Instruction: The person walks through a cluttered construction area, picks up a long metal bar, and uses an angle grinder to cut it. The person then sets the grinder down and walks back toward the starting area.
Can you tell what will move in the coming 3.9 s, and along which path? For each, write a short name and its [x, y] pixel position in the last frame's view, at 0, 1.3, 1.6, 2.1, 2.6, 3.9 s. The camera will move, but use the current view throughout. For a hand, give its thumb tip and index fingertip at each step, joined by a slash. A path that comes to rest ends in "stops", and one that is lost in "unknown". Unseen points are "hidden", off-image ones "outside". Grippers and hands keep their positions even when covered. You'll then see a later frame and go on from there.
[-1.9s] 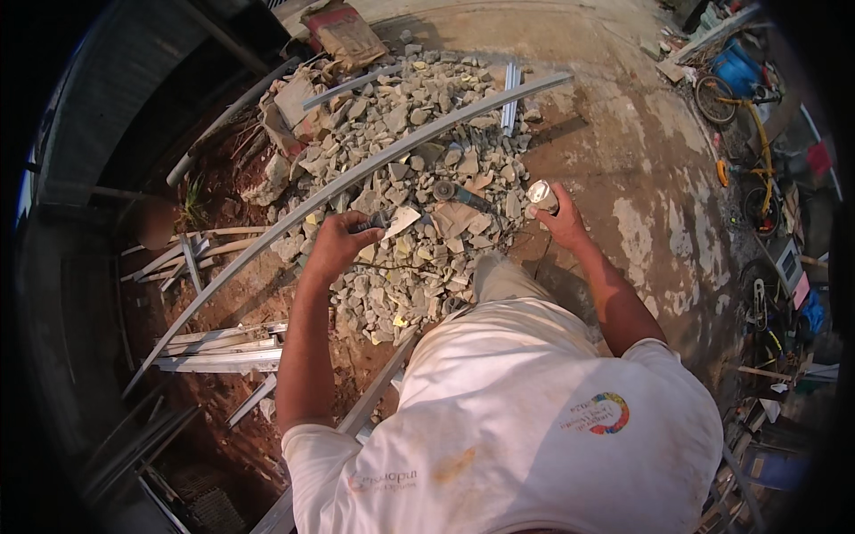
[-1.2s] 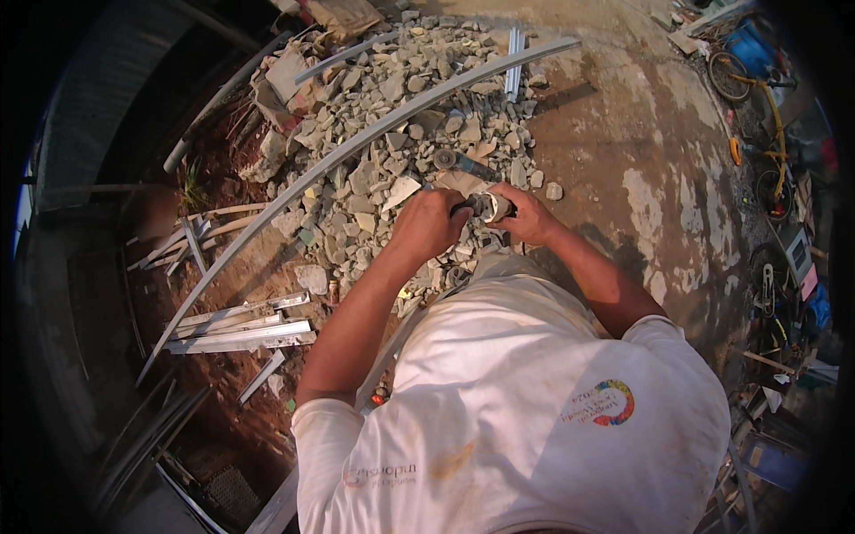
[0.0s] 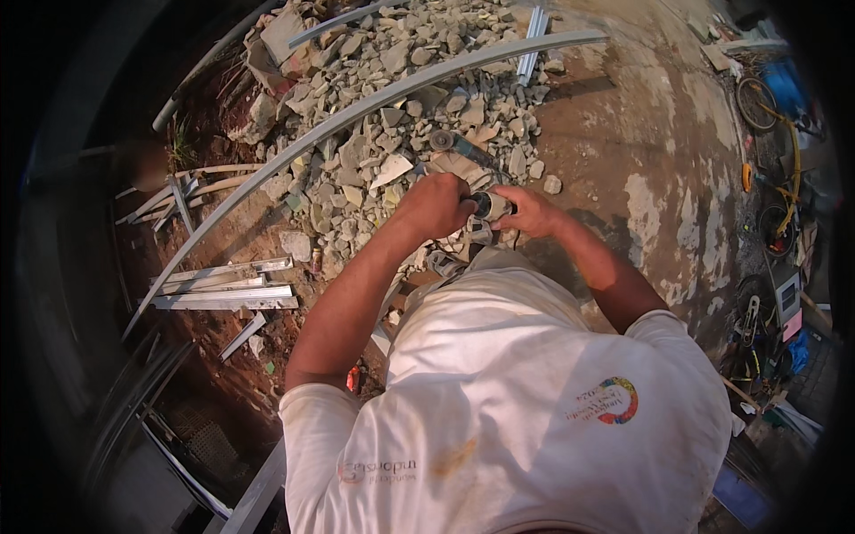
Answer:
white extension cord socket: [496, 206] [474, 241] [470, 261] [464, 244] [506, 233] [518, 237]
black power plug with cord: [478, 204] [473, 235] [463, 254] [448, 241] hidden [509, 221]
left hand: [470, 209]/[462, 205] [409, 272]/[410, 269] [413, 287]/[409, 282] [419, 259]/[420, 252] [450, 236]/[448, 216] [412, 298]/[408, 299]
right hand: [491, 229]/[483, 195] [434, 279]/[433, 244] [439, 294]/[438, 258] [446, 270]/[450, 239] [498, 242]/[511, 223] [474, 253]/[477, 241]

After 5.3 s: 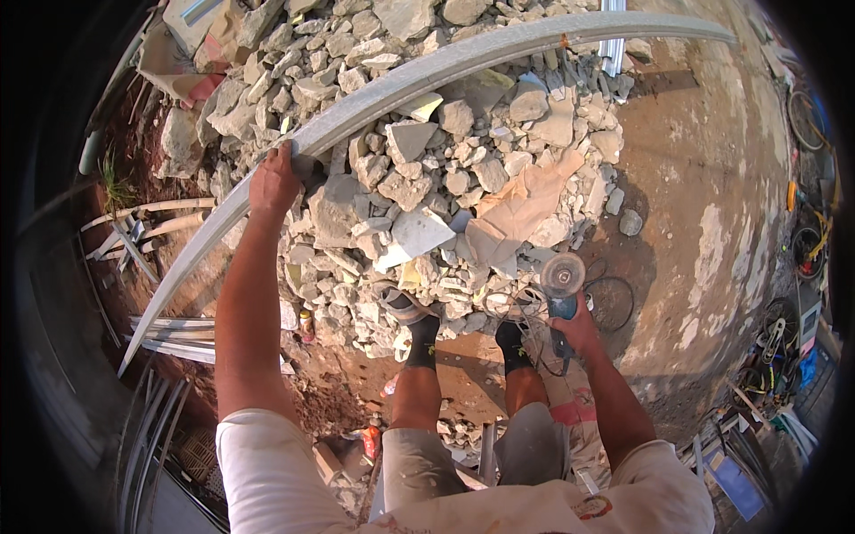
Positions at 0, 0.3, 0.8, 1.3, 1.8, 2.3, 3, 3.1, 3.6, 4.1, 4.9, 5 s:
long galvanized metal channel bar: [377, 99] [367, 95] [356, 105] [356, 123] [357, 123] [357, 123] [357, 123] [357, 123] [357, 123] [344, 135] [341, 118] [343, 117]
teal angle grinder: [562, 302] [553, 308] [539, 304] [527, 283] [522, 253] [530, 295] [562, 272] [563, 272] [542, 255] [557, 254] [534, 171] [529, 156]
left hand: [293, 177]/[288, 143] [279, 170]/[282, 144] [279, 167]/[286, 136] [301, 188]/[294, 146] [524, 290]/[505, 278] [502, 304]/[527, 324] [527, 345]/[522, 289] [523, 342]/[520, 285] [507, 334]/[502, 275] [310, 197]/[291, 151] [286, 175]/[292, 143] [286, 173]/[296, 142]
right hand: [553, 320]/[567, 290] [543, 326]/[557, 298] [528, 321]/[543, 286] [516, 300]/[528, 268] [512, 273]/[532, 268] [535, 278]/[528, 267] [551, 275]/[554, 262] [547, 277]/[552, 262] [526, 263]/[538, 247] [544, 267]/[562, 242] [523, 197]/[553, 164] [521, 183]/[554, 152]

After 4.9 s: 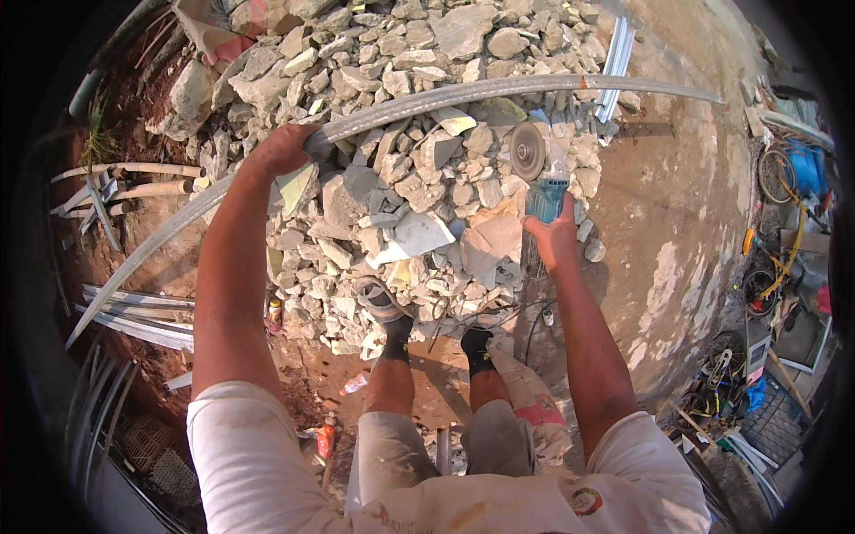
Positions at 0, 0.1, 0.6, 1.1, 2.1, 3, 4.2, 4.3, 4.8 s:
teal angle grinder: [546, 196] [542, 183] [524, 155] [523, 152] [524, 151] [524, 149] [523, 146] [524, 146] [523, 139]
right hand: [528, 216]/[553, 193] [526, 204]/[555, 183] [510, 180]/[534, 152] [511, 176]/[532, 151] [510, 174]/[532, 148] [509, 174]/[532, 145] [510, 169]/[533, 141] stops

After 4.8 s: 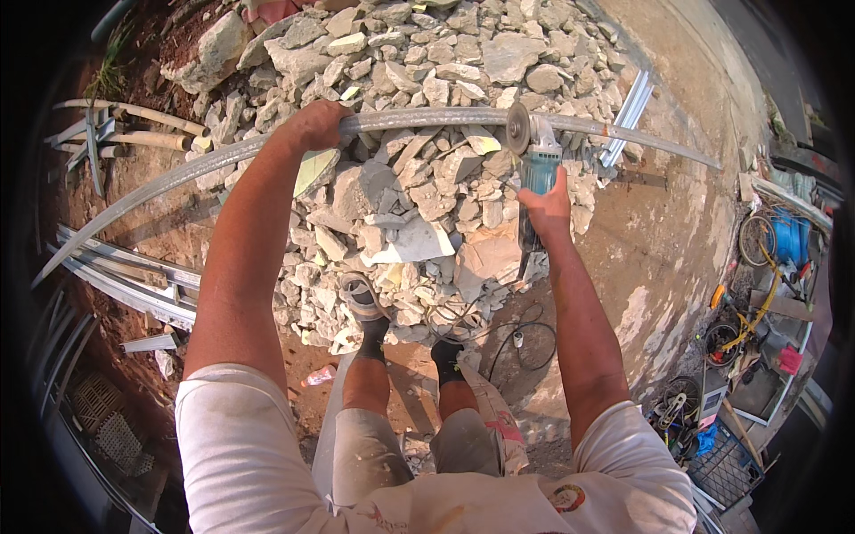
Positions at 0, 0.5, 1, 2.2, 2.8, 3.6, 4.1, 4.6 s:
teal angle grinder: [540, 171] [539, 169] [541, 164] [540, 166] [540, 167] [550, 254] [542, 280] [542, 277]
left hand: [332, 138]/[352, 120] [333, 137]/[353, 120] [332, 136]/[353, 117] [328, 136]/[352, 117] [331, 135]/[354, 114] [331, 162]/[343, 108] [327, 160]/[334, 111] [322, 163]/[326, 114]
right hand: [524, 191]/[550, 169] [525, 188]/[550, 165] [525, 185]/[554, 161] [524, 187]/[555, 161] [524, 190]/[548, 167] [535, 273]/[554, 251] [526, 302]/[548, 275] [527, 296]/[555, 270]

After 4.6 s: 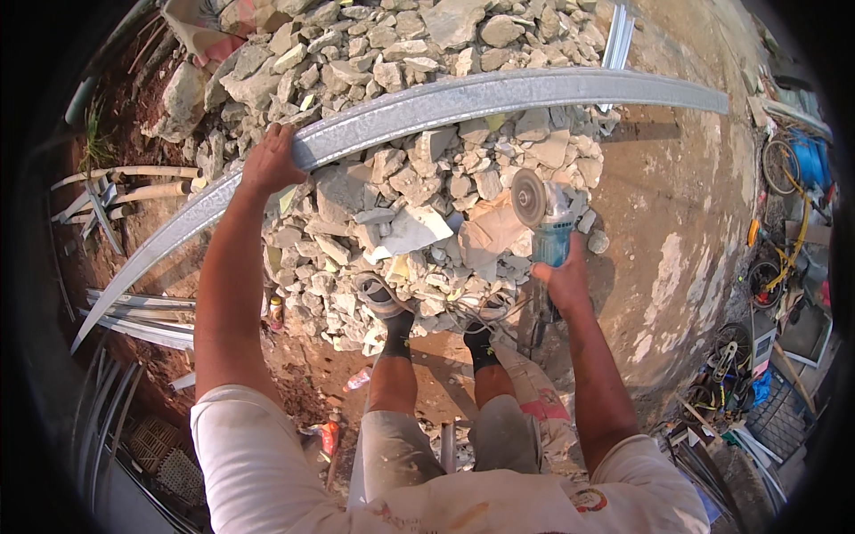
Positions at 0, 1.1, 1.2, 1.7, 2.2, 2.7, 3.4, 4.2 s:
teal angle grinder: [550, 242] [549, 239] [547, 237] [539, 194] [522, 175] stops
left hand: [300, 176]/[291, 128] [307, 185]/[295, 155] [311, 183]/[294, 136] [315, 179]/[294, 137] [317, 171]/[296, 133] [322, 175]/[300, 141] stops
right hand: [536, 266]/[564, 231] [536, 265]/[557, 233] [534, 263]/[555, 225] [527, 222]/[550, 187] [509, 201]/[534, 171] [510, 202]/[533, 174] [506, 199]/[525, 172] [509, 200]/[531, 169]

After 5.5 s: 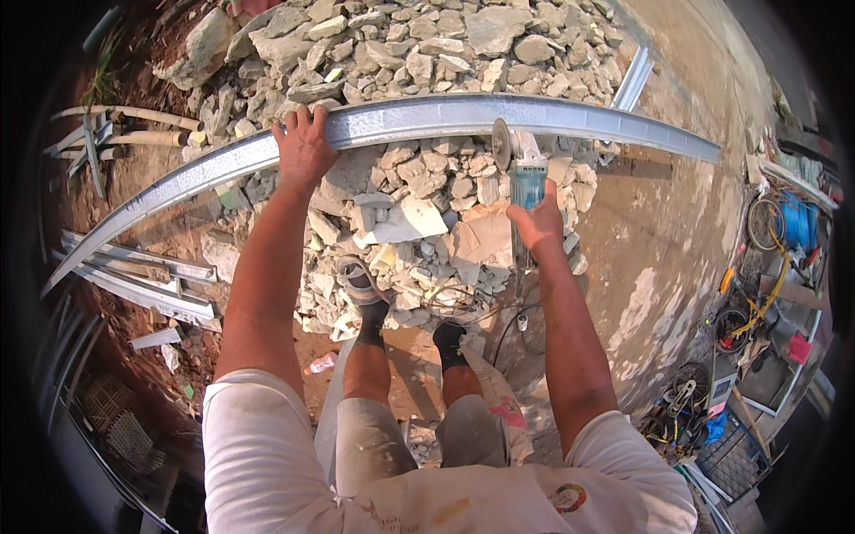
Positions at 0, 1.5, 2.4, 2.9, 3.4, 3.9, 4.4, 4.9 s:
long galvanized metal channel bar: [383, 121] [382, 118] [380, 118] [385, 106] [386, 92] stops
teal angle grinder: [528, 183] [526, 186] [525, 189] [539, 230] [540, 169] [536, 149] stops
left hand: [332, 147]/[323, 108] [333, 145]/[326, 108] [329, 142]/[324, 109] [320, 133]/[322, 107] [322, 118]/[318, 104] stops
right hand: [509, 207]/[543, 181] [509, 208]/[535, 185] [509, 212]/[535, 189] [523, 248]/[549, 224] [522, 191]/[546, 170] [517, 171]/[542, 146] [522, 173]/[542, 144] [524, 171]/[545, 144]

